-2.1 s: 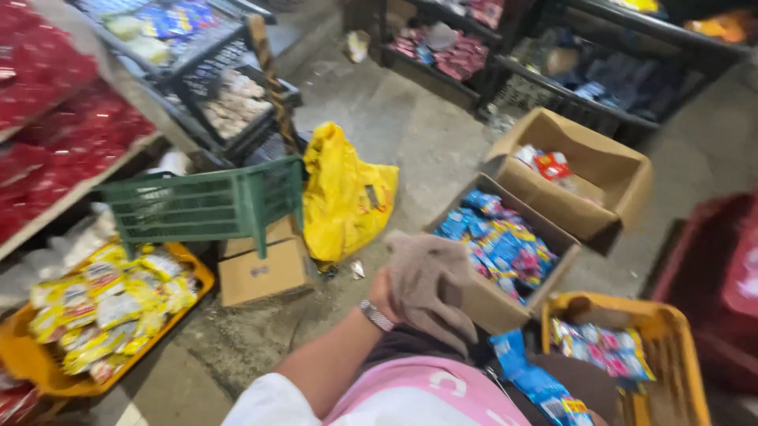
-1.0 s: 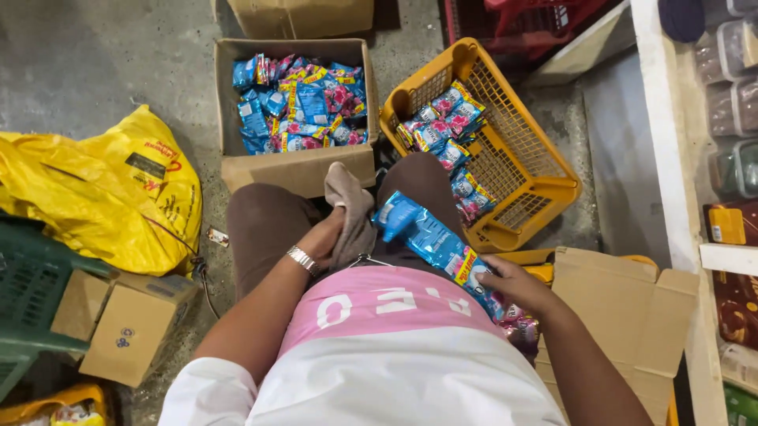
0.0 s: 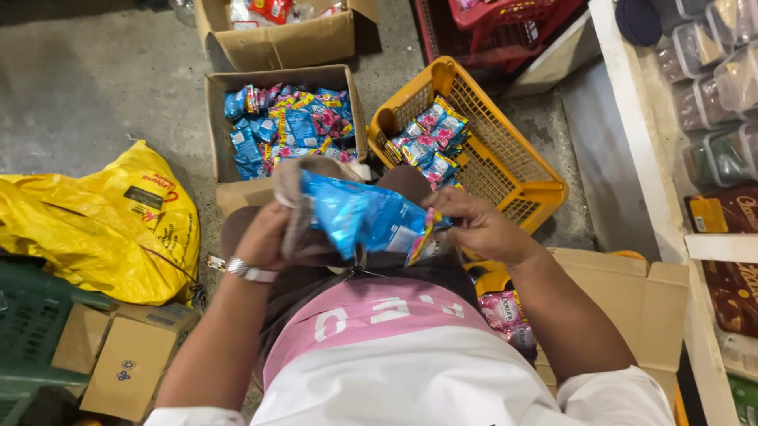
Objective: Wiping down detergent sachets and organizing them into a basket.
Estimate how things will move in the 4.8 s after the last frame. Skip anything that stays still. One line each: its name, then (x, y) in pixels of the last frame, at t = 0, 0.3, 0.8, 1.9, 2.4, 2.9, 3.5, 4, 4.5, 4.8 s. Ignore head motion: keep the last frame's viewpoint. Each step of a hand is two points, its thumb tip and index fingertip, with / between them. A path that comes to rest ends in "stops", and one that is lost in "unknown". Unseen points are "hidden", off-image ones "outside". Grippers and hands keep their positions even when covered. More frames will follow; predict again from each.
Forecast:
brown wiping cloth: (291, 207) (290, 205) (389, 217) (303, 223) (311, 224) (299, 237) (310, 208) (373, 223) (345, 211) (340, 221)
blue Downy sachet strip: (370, 218) (370, 226) (437, 260) (422, 243) (457, 240) (432, 232) (449, 221) (394, 228) (467, 200) (472, 190)
left hand: (302, 211)/(310, 207) (290, 214)/(303, 203) (389, 243)/(385, 233) (280, 218)/(291, 195) (291, 220)/(297, 192) (264, 227)/(283, 205) (305, 237)/(304, 203) (373, 224)/(373, 200) (335, 223)/(338, 218) (324, 224)/(326, 223)
right hand: (434, 239)/(424, 224) (430, 246)/(428, 240) (476, 236)/(462, 245) (437, 267)/(430, 243) (463, 265)/(463, 251) (427, 232)/(440, 205) (460, 218)/(435, 214) (397, 227)/(368, 234) (466, 194)/(465, 193) (469, 182)/(487, 187)

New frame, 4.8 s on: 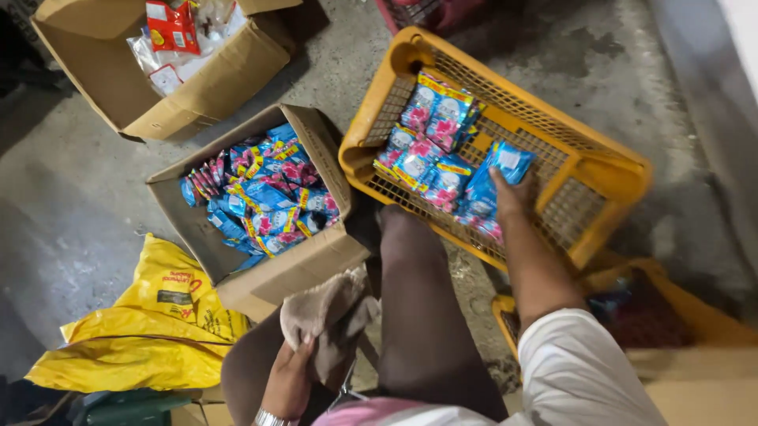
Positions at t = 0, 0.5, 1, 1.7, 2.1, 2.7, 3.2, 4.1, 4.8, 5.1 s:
brown wiping cloth: (330, 317) (318, 296) (307, 278) (294, 294) (298, 294) (253, 342) outside outside (263, 402) outside
blue Downy sachet strip: (497, 175) (489, 141) (492, 132) (479, 126) stops
blue Downy sachet strip: hidden hidden hidden hidden (309, 213) (215, 279) (224, 362) outside outside outside
left hand: (310, 339)/(316, 323) (299, 315)/(303, 301) (291, 305)/(299, 292) (287, 313)/(296, 301) (292, 310)/(302, 299) (246, 354)/(253, 328) outside outside/(294, 400) (274, 405)/(291, 376) outside
right hand: (490, 168)/(519, 160) (472, 156)/(509, 134) (474, 151)/(501, 132) (319, 210)/(319, 185) (320, 208)/(320, 185) (278, 224)/(259, 214) (311, 332)/(302, 307) outside/(270, 402) outside (294, 410)/(278, 373)

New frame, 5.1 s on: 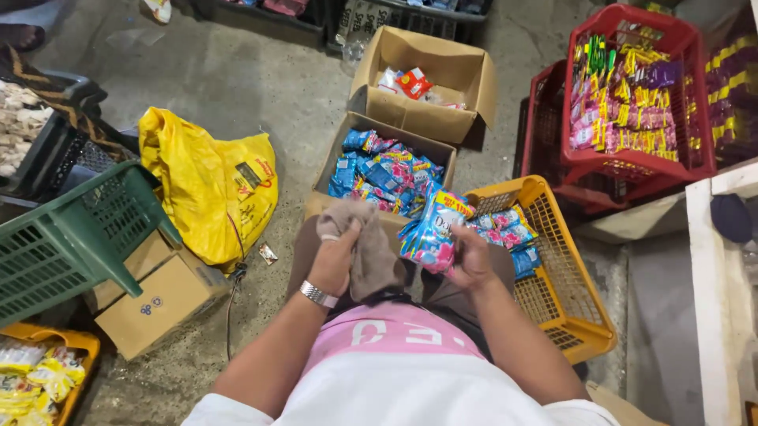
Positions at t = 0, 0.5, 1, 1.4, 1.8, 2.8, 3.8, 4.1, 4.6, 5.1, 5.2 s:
brown wiping cloth: (361, 243) (439, 262) (380, 240) (393, 254) (392, 253) (392, 249) (394, 248) (397, 246) (401, 235) (424, 247) (420, 248)
blue Downy sachet strip: (434, 231) (414, 304) (481, 265) (547, 325) (538, 309) (536, 282) (479, 223) (479, 223) hidden hidden hidden
blue Downy sachet strip: hidden hidden hidden (393, 200) (393, 200) (393, 200) (373, 219) (375, 208) (443, 163) (464, 200) (474, 192)
left hand: (359, 224)/(368, 214) (408, 277)/(431, 255) (372, 250)/(381, 235) (384, 250)/(388, 243) (387, 250)/(389, 250) (391, 253)/(392, 255) (394, 256)/(395, 245) (400, 254)/(402, 246) (402, 241)/(407, 235) (418, 240)/(427, 224) (420, 243)/(427, 224)
right hand: (449, 226)/(437, 213) (419, 272)/(404, 264) (488, 283)/(476, 274) (542, 325)/(539, 326) (528, 317)/(532, 316) (523, 286)/(530, 283) (387, 233)/(391, 231) (397, 216)/(403, 216) (477, 138)/(472, 131) (487, 188)/(482, 183) (497, 183)/(491, 180)

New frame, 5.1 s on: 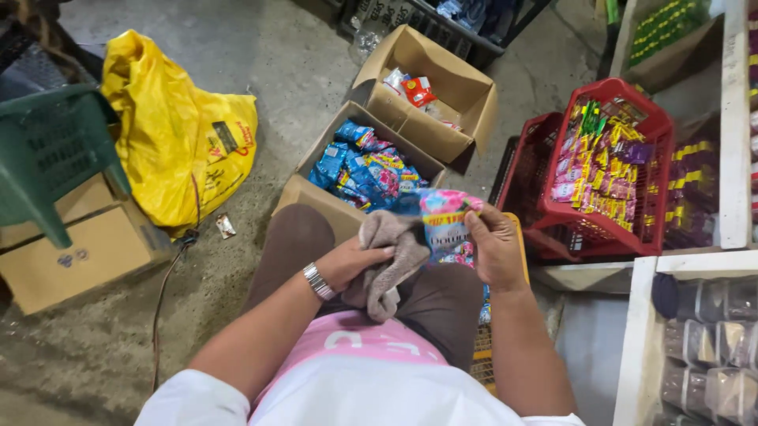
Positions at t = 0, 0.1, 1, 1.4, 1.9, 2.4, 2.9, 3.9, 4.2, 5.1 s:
brown wiping cloth: (392, 258) (388, 259) (393, 278) (374, 264) (376, 252) (395, 246) (352, 231) (374, 252) (389, 244) (358, 295)
blue Downy sachet strip: (448, 222) (462, 218) (431, 247) (422, 255) (418, 253) (427, 260) (426, 232) (414, 247) (428, 240) (430, 315)
left hand: (389, 250)/(402, 235) (391, 253)/(402, 235) (401, 281)/(412, 268) (380, 262)/(388, 250) (386, 261)/(391, 230) (393, 255)/(408, 235) (364, 225)/(372, 204) (389, 242)/(394, 230) (405, 231)/(412, 214) (350, 301)/(381, 284)
right hand: (474, 218)/(472, 210) (488, 216)/(484, 211) (455, 241)/(440, 221) (436, 264)/(435, 260) (427, 263)/(437, 268) (401, 277)/(419, 243) (427, 253)/(420, 244) (424, 244)/(417, 229) (423, 252)/(400, 254) (519, 313)/(530, 301)

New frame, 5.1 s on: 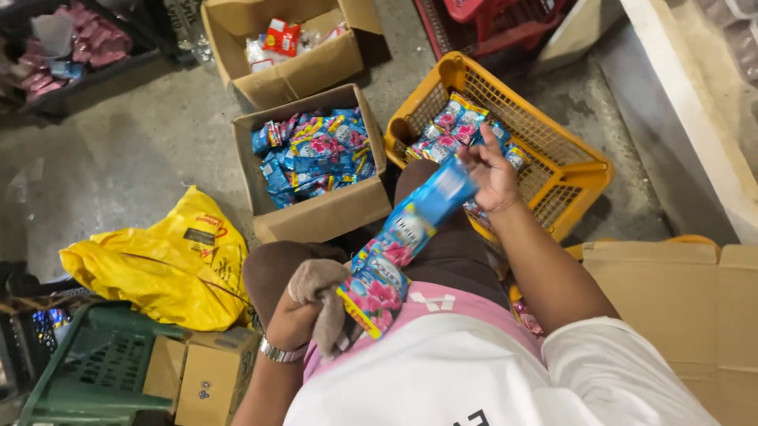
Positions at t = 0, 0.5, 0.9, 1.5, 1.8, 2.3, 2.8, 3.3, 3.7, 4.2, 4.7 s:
brown wiping cloth: (323, 298) (334, 274) (326, 288) (298, 285) (295, 287) (284, 265) (318, 289) (335, 285) (320, 282) (345, 308) (328, 292)
blue Downy sachet strip: (400, 243) (370, 250) (364, 271) (353, 267) (319, 245) (246, 359) (318, 232) (330, 220) (324, 172) (314, 188) (333, 243)
left hand: (323, 307)/(331, 271) (339, 273)/(343, 248) (331, 283)/(332, 262) (296, 280)/(289, 257) (296, 286)/(284, 258) (312, 305)/(309, 281) (322, 276)/(318, 255) (340, 275)/(337, 255) (325, 273)/(320, 251) (352, 289)/(349, 260) (331, 286)/(329, 261)
right hand: (481, 148)/(482, 126) (409, 226)/(403, 216) (361, 299)/(346, 268) (347, 255)/(338, 248) (319, 241)/(316, 230) (279, 355)/(269, 340) (327, 186)/(311, 180) (329, 210)/(321, 160) (330, 173)/(322, 107) (297, 188)/(292, 109) (349, 230)/(332, 186)

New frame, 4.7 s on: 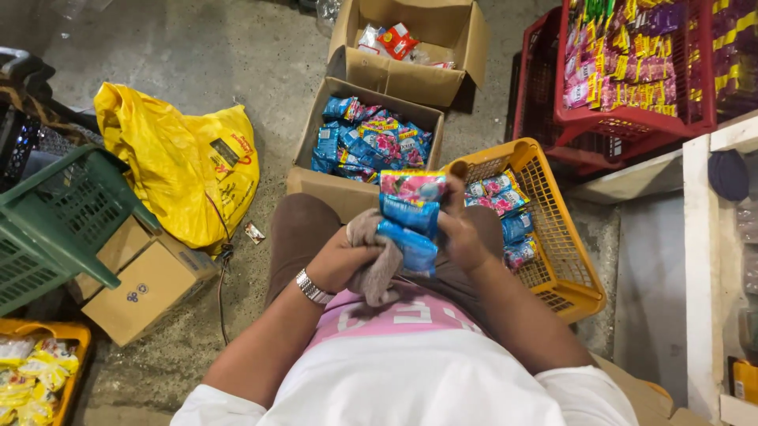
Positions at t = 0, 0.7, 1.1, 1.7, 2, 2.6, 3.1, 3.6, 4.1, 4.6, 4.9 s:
brown wiping cloth: (375, 257) (364, 254) (352, 240) (423, 231) (385, 191) (413, 217) (402, 193) (405, 190) (403, 191) (405, 200) (401, 210)
blue Downy sachet strip: (410, 219) (409, 240) (408, 236) (406, 257) (441, 233) (530, 229) (537, 276) (527, 257) (543, 251) (515, 209) (494, 178)
left hand: (383, 254)/(392, 232) (371, 242)/(377, 228) (351, 223)/(357, 211) (407, 250)/(426, 224) (390, 204)/(400, 190) (413, 213)/(413, 205) (403, 190)/(401, 187) (406, 190)/(403, 188) (405, 194)/(405, 193) (403, 216)/(407, 207) (406, 227)/(406, 223)
right hand: (436, 217)/(440, 174) (422, 227)/(403, 210) (431, 250)/(406, 202) (398, 227)/(383, 220) (425, 228)/(414, 218) (514, 239)/(517, 236) (532, 273)/(529, 275) (527, 256)/(540, 259) (526, 229)/(533, 222) (424, 167)/(424, 166) (421, 168)/(422, 166)

